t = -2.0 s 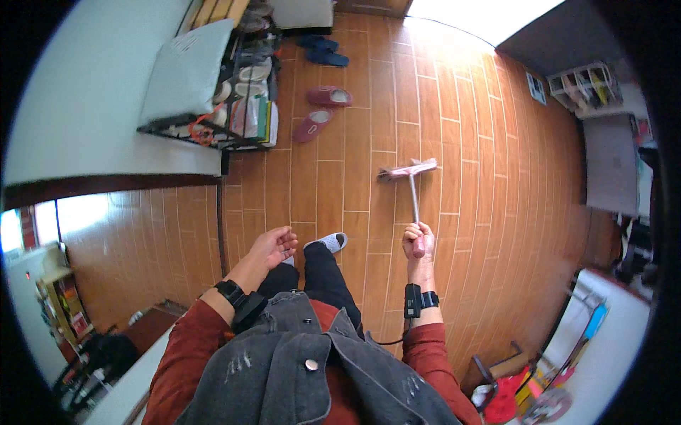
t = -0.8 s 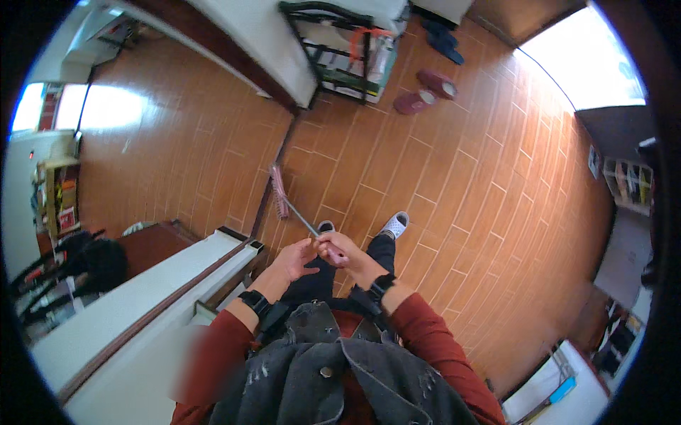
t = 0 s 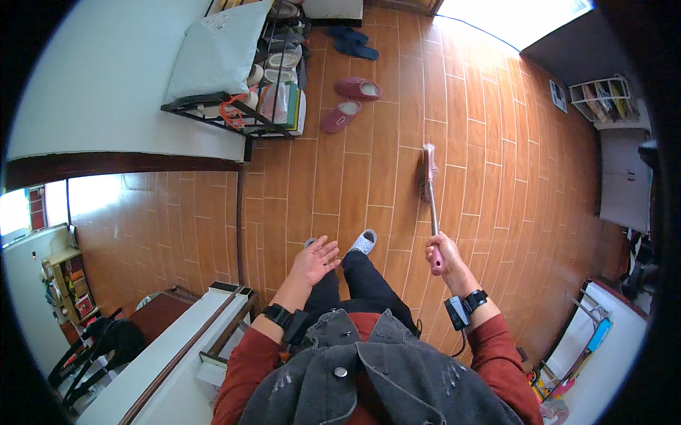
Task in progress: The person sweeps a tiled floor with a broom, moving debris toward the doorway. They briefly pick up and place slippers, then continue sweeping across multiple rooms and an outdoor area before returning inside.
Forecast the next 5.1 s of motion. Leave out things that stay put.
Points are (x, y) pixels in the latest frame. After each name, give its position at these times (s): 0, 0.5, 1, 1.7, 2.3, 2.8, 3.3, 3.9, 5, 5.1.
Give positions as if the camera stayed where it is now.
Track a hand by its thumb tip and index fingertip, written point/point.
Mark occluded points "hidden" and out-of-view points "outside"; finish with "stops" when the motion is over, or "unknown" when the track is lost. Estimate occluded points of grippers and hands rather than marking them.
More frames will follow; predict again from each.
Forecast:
pink broom: (433, 207) (293, 203) (369, 158) (484, 101) (346, 82) (327, 127) (354, 139) (341, 142) stops
pair of maroon slippers: (349, 102) (349, 102) (349, 102) (349, 102) (349, 102) (349, 102) (349, 102) (346, 103) (332, 113) (332, 113)
left hand: (320, 239)/(327, 238) (286, 235)/(291, 238) (318, 220)/(325, 222) (370, 144)/(376, 144) (364, 84)/(387, 82) (343, 136)/(348, 127) (363, 126)/(367, 122) (346, 136)/(347, 129) stops
right hand: (433, 237)/(435, 238) (321, 223)/(322, 223) (413, 172)/(414, 179) (500, 121)/(500, 121) (375, 59)/(373, 73) (356, 44)/(358, 52) (363, 83)/(365, 87) (358, 89)/(359, 93) (331, 108)/(334, 111) (331, 108)/(334, 110)

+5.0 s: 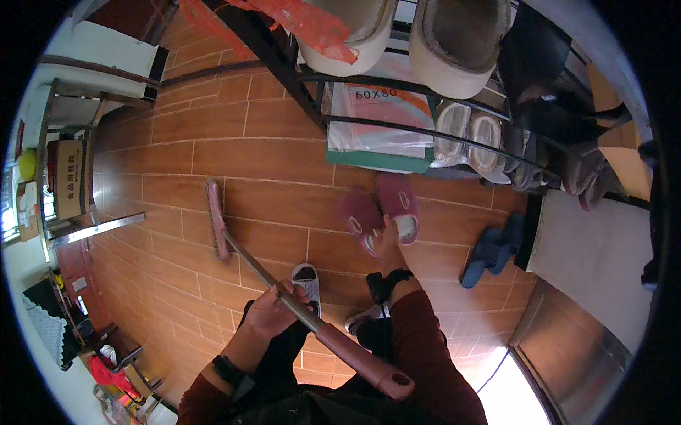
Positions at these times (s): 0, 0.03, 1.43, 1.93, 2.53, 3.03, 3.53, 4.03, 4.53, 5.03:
pink broom: (261, 270) (260, 271) (216, 319) (274, 358) (478, 371) (530, 421) outside (542, 373) (534, 302) (507, 301)
pair of maroon slippers: (381, 212) (381, 212) (394, 147) (423, 113) stops
left hand: (273, 285)/(289, 290) (273, 286)/(289, 290) (239, 346)/(241, 355) (304, 378)/(317, 391) (457, 418)/(450, 420) (498, 332)/(493, 342) (551, 284)/(542, 289) (538, 277)/(531, 279) (514, 293)/(505, 287) (495, 259)/(489, 260)
right hand: (387, 214)/(386, 215) (388, 214)/(386, 214) (434, 115)/(417, 96) (374, 424)/(333, 415) (481, 402)/(464, 401) outside outside (541, 366)/(541, 371) (536, 288)/(529, 285) (487, 266)/(480, 267)

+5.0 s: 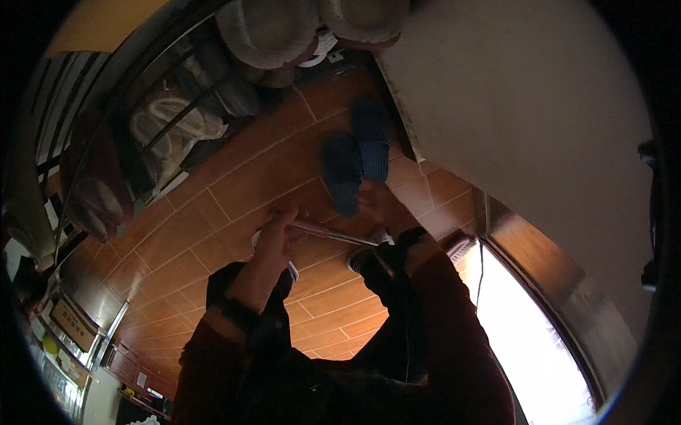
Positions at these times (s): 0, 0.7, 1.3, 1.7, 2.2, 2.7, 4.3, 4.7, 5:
pink broom: (356, 240) (352, 240) (397, 336) (450, 402) (530, 394) (530, 395) outside outside outside
pair of blue ribbed slippers: (356, 155) (356, 135) (395, 226) (511, 345) (500, 394) (527, 390) (303, 390) (220, 414) (169, 417)
left hand: (293, 208)/(295, 208) (292, 213)/(297, 213) (321, 338)/(331, 340) (428, 419)/(447, 384) outside/(489, 413) (497, 422)/(499, 413) outside/(291, 415) outside/(196, 423) outside
right hand: (363, 179)/(359, 181) (375, 130)/(359, 134) (430, 210)/(423, 203) (482, 369)/(493, 358) (480, 416)/(474, 414) outside outside outside outside

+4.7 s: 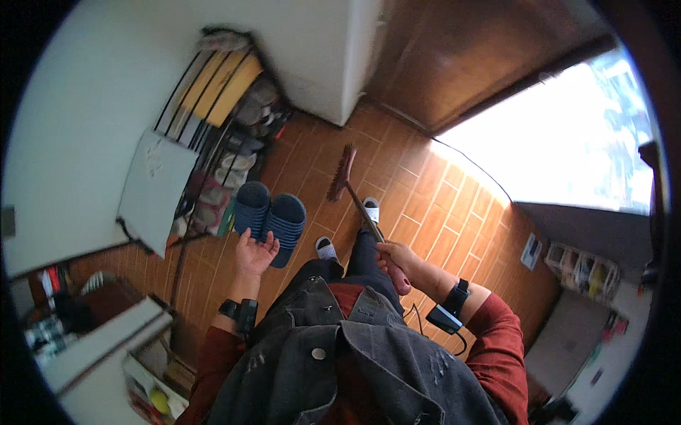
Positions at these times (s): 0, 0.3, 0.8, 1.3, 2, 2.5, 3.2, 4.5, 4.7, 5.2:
pink broom: (364, 214) (298, 243) (294, 209) (322, 149) (416, 210) (394, 144) (458, 203) (419, 154) (447, 178) (459, 252)
pair of blue ribbed slippers: (269, 221) (245, 257) (263, 262) (281, 240) (290, 221) (321, 205) (385, 167) (336, 166) (358, 175) (387, 176)
left hand: (248, 230)/(257, 232) (230, 271)/(239, 275) (246, 280)/(255, 281) (260, 257)/(266, 265) (270, 224)/(272, 234) (304, 204)/(305, 215) (369, 158)/(368, 167) (323, 157)/(318, 166) (346, 161)/(341, 171) (372, 160)/(371, 169)
right hand: (378, 245)/(379, 246) (322, 259)/(324, 260) (320, 211)/(322, 215) (346, 160)/(346, 162) (432, 238)/(432, 241) (406, 166)/(407, 170) (465, 238)/(463, 239) (427, 179)/(426, 181) (451, 207)/(449, 208) (453, 276)/(450, 275)

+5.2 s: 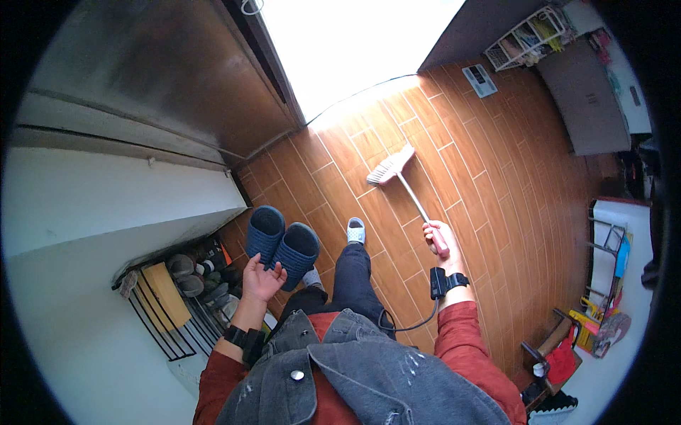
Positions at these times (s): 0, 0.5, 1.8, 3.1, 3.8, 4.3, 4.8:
pink broom: (413, 198) (333, 248) (389, 168) (504, 124) (449, 126) (457, 100) (465, 86)
pair of blue ribbed slippers: (282, 244) (254, 265) (300, 187) (379, 96) (408, 97) (380, 61) (327, 43)
mesh screen door curtain: (351, 45) (351, 45) (351, 45) (351, 45) outside outside outside
left hand: (257, 255)/(268, 254) (234, 276)/(239, 281) (314, 165)/(322, 171) (421, 41)/(416, 52) (416, 25)/(418, 43) (391, 12)/(396, 31) (353, 13)/(372, 15)
right hand: (429, 222)/(426, 224) (353, 285)/(349, 273) (410, 191)/(410, 194) (520, 143)/(520, 144) (465, 144)/(463, 146) (479, 125)/(469, 118) (473, 97)/(463, 94)

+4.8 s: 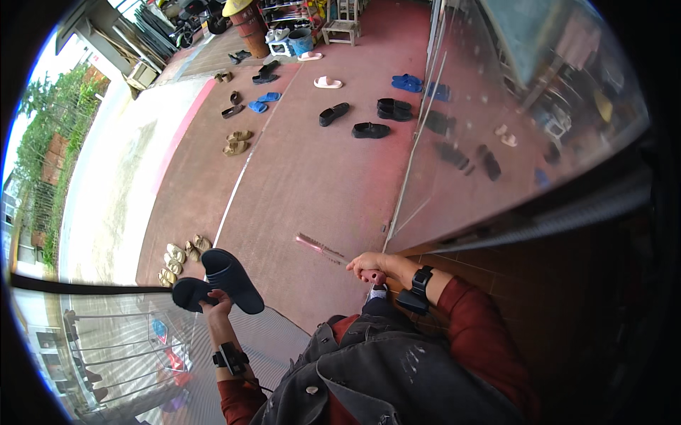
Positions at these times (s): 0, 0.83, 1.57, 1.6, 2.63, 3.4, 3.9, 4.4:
pink broom: (343, 261) (342, 178) (372, 170) (371, 169) (354, 150) (303, 161) (211, 187) (163, 213)
pair of blue ribbed slippers: (218, 284) (217, 233) (335, 175) (338, 174) (373, 156) (373, 156) hidden hidden
left hand: (196, 300)/(207, 290) (196, 209)/(207, 212) (325, 128)/(324, 136) (329, 126)/(329, 134) (331, 112)/(332, 113) (233, 169)/(234, 170) (169, 236)/(172, 236) (176, 293)/(177, 292)
right hand: (358, 273)/(347, 269) (348, 191)/(346, 190) (371, 185)/(369, 183) (369, 187)/(367, 184) (355, 170)/(351, 168) (313, 162)/(311, 165) (222, 175)/(223, 180) (172, 208)/(175, 211)

